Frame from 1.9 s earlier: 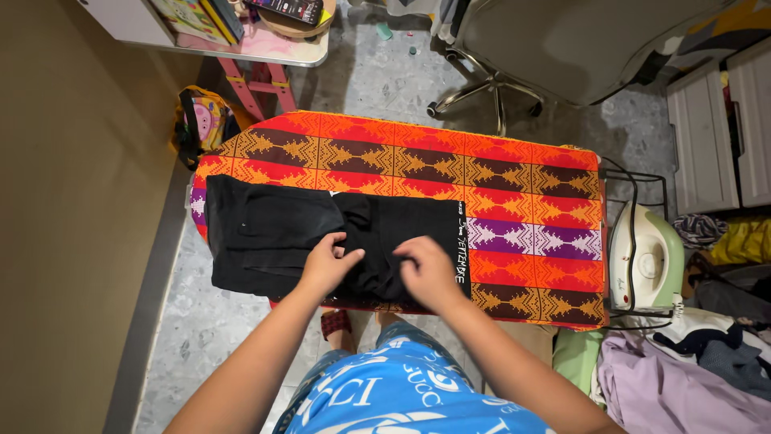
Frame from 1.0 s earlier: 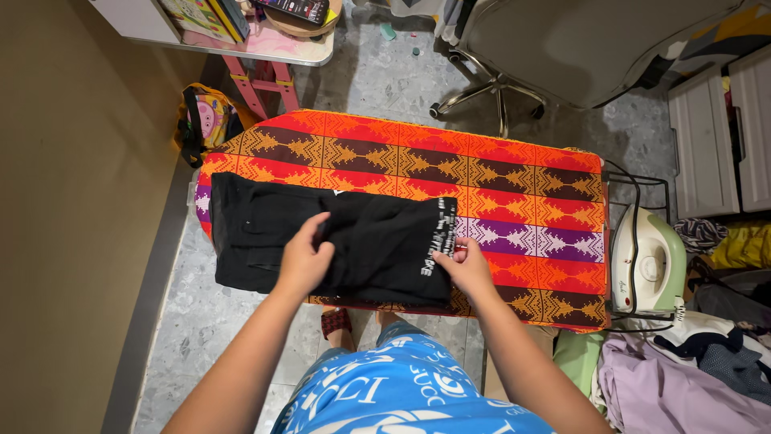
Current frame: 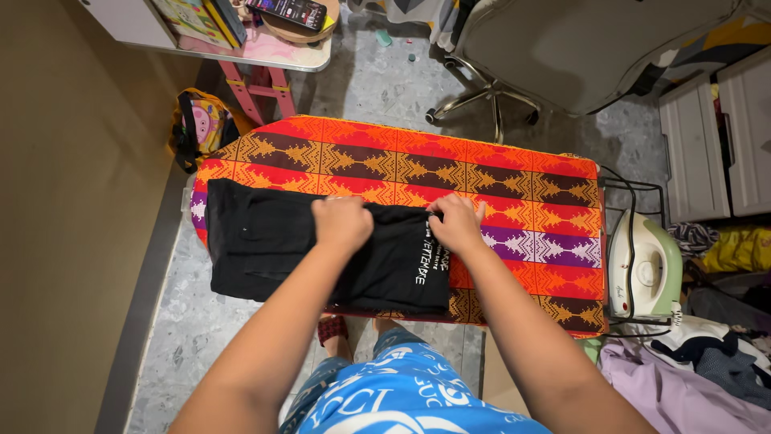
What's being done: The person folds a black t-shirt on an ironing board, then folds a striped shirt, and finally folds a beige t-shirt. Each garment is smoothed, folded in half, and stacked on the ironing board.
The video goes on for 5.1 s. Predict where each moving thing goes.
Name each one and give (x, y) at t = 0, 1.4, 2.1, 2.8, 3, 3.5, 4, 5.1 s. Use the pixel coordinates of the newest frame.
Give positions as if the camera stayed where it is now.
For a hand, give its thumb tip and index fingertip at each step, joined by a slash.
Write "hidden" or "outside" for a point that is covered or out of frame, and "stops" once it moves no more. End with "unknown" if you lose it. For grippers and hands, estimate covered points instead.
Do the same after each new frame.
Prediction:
black t-shirt with white print: (328, 247) (434, 256) (368, 254) (368, 253) (365, 253) (376, 245) (376, 238) (467, 242)
left hand: (363, 212)/(357, 210) (276, 239)/(269, 222) (323, 252)/(322, 225) (362, 253)/(345, 212) (357, 252)/(341, 213) (323, 215)/(345, 230) (296, 194)/(345, 197) (425, 241)/(423, 215)
right hand: (432, 218)/(431, 211) (545, 243)/(537, 223) (388, 266)/(402, 225) (367, 265)/(379, 220) (366, 263)/(378, 221) (400, 240)/(396, 216) (377, 311)/(361, 279) (484, 269)/(479, 239)

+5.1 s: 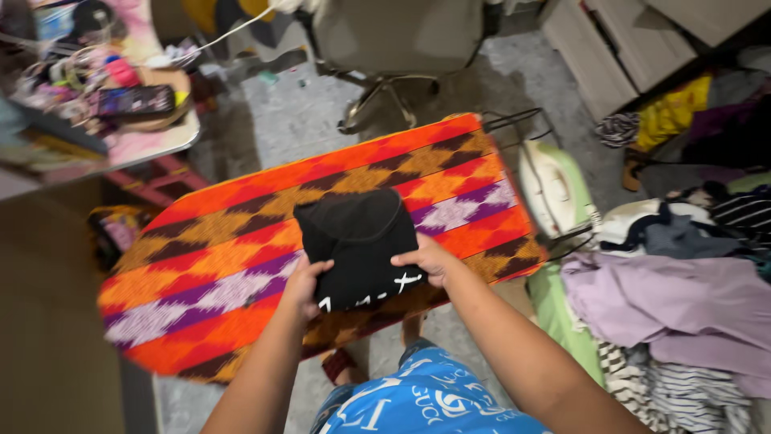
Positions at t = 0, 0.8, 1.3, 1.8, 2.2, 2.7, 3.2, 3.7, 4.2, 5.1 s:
black t-shirt with white print: (360, 250) (461, 163) (477, 157) (461, 149) stops
teal and navy striped shirt: hidden outside outside outside outside (728, 278) outside (478, 287) (282, 307) (257, 313)
left hand: (332, 264)/(326, 239) (438, 200)/(425, 187) (443, 205)/(408, 175) (514, 242)/(494, 207) (603, 260)/(598, 236) (712, 295)/(705, 279) (713, 292)/(709, 272) (471, 341)/(429, 281) (250, 382)/(249, 347) (105, 380)/(122, 369)
right hand: (393, 263)/(384, 237) (502, 174)/(513, 147) (498, 197)/(527, 159) (584, 276)/(629, 249) (700, 322)/(734, 310) (737, 305)/outside outside (587, 236)/(546, 241) (272, 290)/(265, 237) (258, 199)/(250, 207)

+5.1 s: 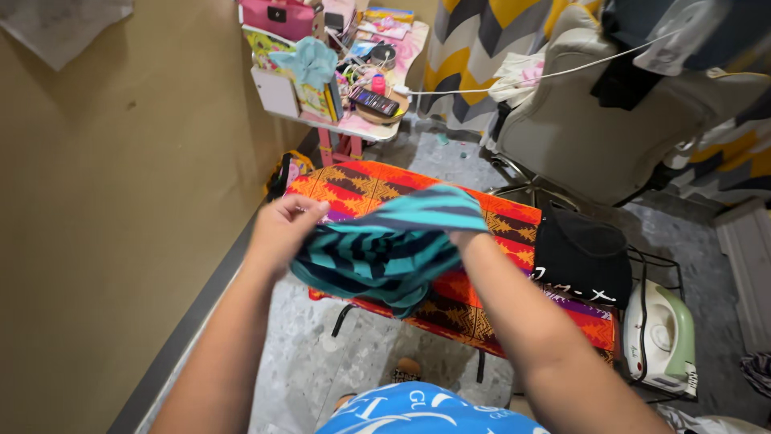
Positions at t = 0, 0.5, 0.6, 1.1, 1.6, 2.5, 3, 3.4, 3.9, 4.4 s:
teal and navy striped shirt: (385, 250) (407, 231) (409, 232) (403, 251) (379, 284) (391, 228) (410, 220) (399, 221) (388, 239) (385, 230)
left hand: (323, 205)/(323, 211) (426, 289)/(422, 282) (424, 273)/(422, 266) (308, 234)/(323, 220) (262, 248)/(275, 225) (286, 188)/(306, 193) (261, 194)/(277, 193) (298, 194)/(279, 179) (329, 263)/(316, 246) (317, 272)/(328, 243)
right hand: (433, 186)/(424, 188) (419, 192)/(404, 191) (433, 194)/(417, 192) (501, 193)/(487, 187) (484, 200)/(468, 194) (467, 213)/(448, 210) (576, 155)/(563, 132) (488, 172)/(494, 147) (449, 255)/(455, 238) (467, 265)/(463, 254)

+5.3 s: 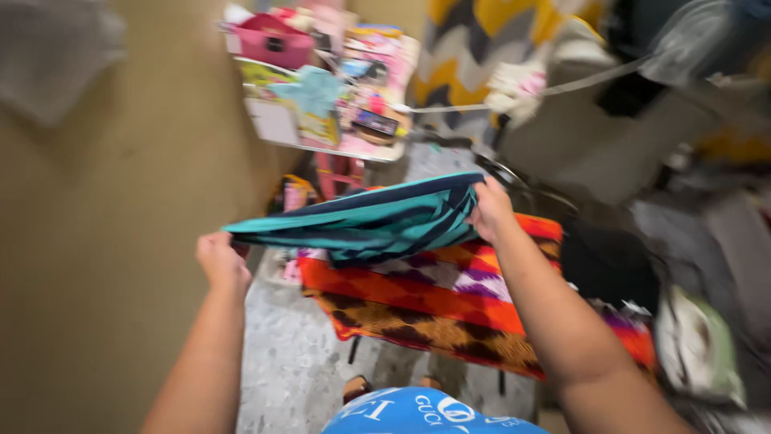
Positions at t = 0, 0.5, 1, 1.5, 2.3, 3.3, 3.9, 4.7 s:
teal and navy striped shirt: (373, 221) (132, 269) (111, 338) (74, 322) (93, 311) (178, 229) (426, 241) (437, 268)
left hand: (225, 230)/(222, 235) outside outside outside outside outside (454, 144)/(456, 135) (382, 212)/(373, 191)
right hand: (474, 182)/(470, 179) (214, 131)/(203, 141) (203, 147)/(206, 133) (203, 119)/(189, 140) (204, 144)/(196, 137) (315, 197)/(304, 186) (497, 312)/(496, 294) (528, 337)/(533, 337)

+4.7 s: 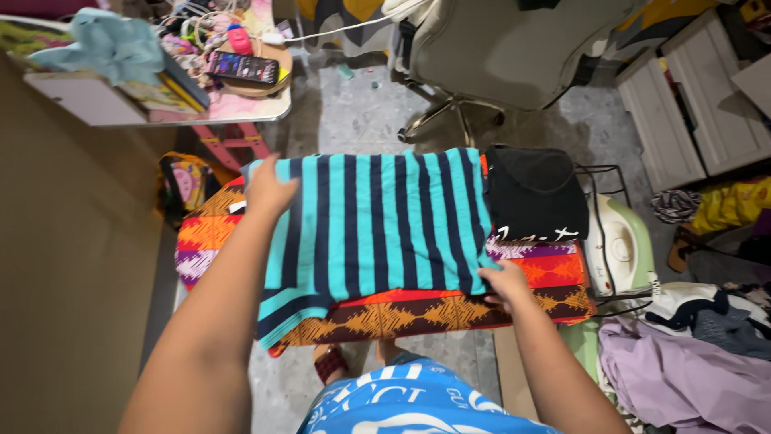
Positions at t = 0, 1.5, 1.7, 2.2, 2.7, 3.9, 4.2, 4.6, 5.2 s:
teal and navy striped shirt: (373, 229) (368, 234) (366, 227) (369, 198) (362, 199) (362, 232) (362, 234) (362, 235) (357, 240)
left hand: (293, 184)/(274, 160) (240, 312)/(252, 283) (245, 286)/(245, 274) (242, 194)/(246, 203) (217, 213)/(221, 215) (215, 319)/(215, 309) (209, 307)/(209, 292) (299, 282)/(291, 263) (276, 270)/(255, 248)
right hand: (479, 270)/(484, 267) (500, 286)/(502, 275) (501, 296)/(500, 276) (480, 202)/(493, 202) (491, 225)/(502, 209) (495, 268)/(504, 247) (499, 264)/(520, 244) (410, 280)/(414, 253) (442, 252)/(453, 220)

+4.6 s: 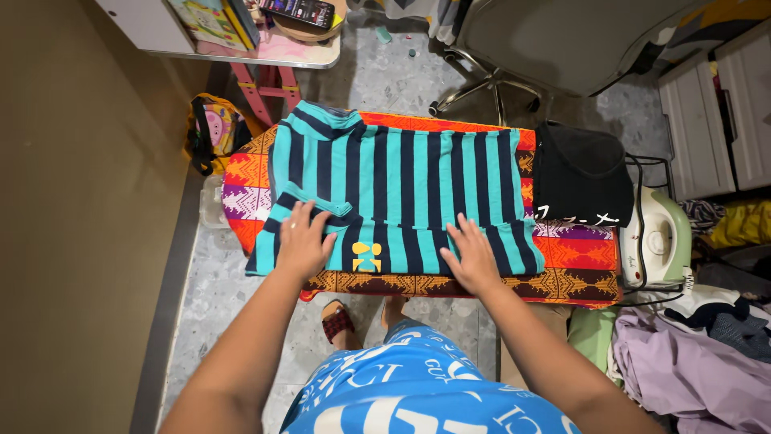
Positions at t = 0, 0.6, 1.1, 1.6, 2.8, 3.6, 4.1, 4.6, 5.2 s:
teal and navy striped shirt: (398, 200) (392, 204) (402, 203) (409, 209) (395, 226) (391, 233) (392, 236) (392, 235) (385, 234)
left hand: (335, 236)/(328, 216) (312, 221)/(294, 197) (312, 132)/(281, 102) (300, 119)/(287, 105) (264, 221)/(264, 210) (320, 213)/(298, 182) stops
right hand: (443, 250)/(450, 224) (479, 227)/(494, 196) (471, 152)/(472, 122) (495, 145)/(498, 123) (527, 227)/(514, 214) (507, 199)/(506, 189) (525, 187)/(518, 184) (534, 189)/(527, 186) (511, 230)/(533, 223)

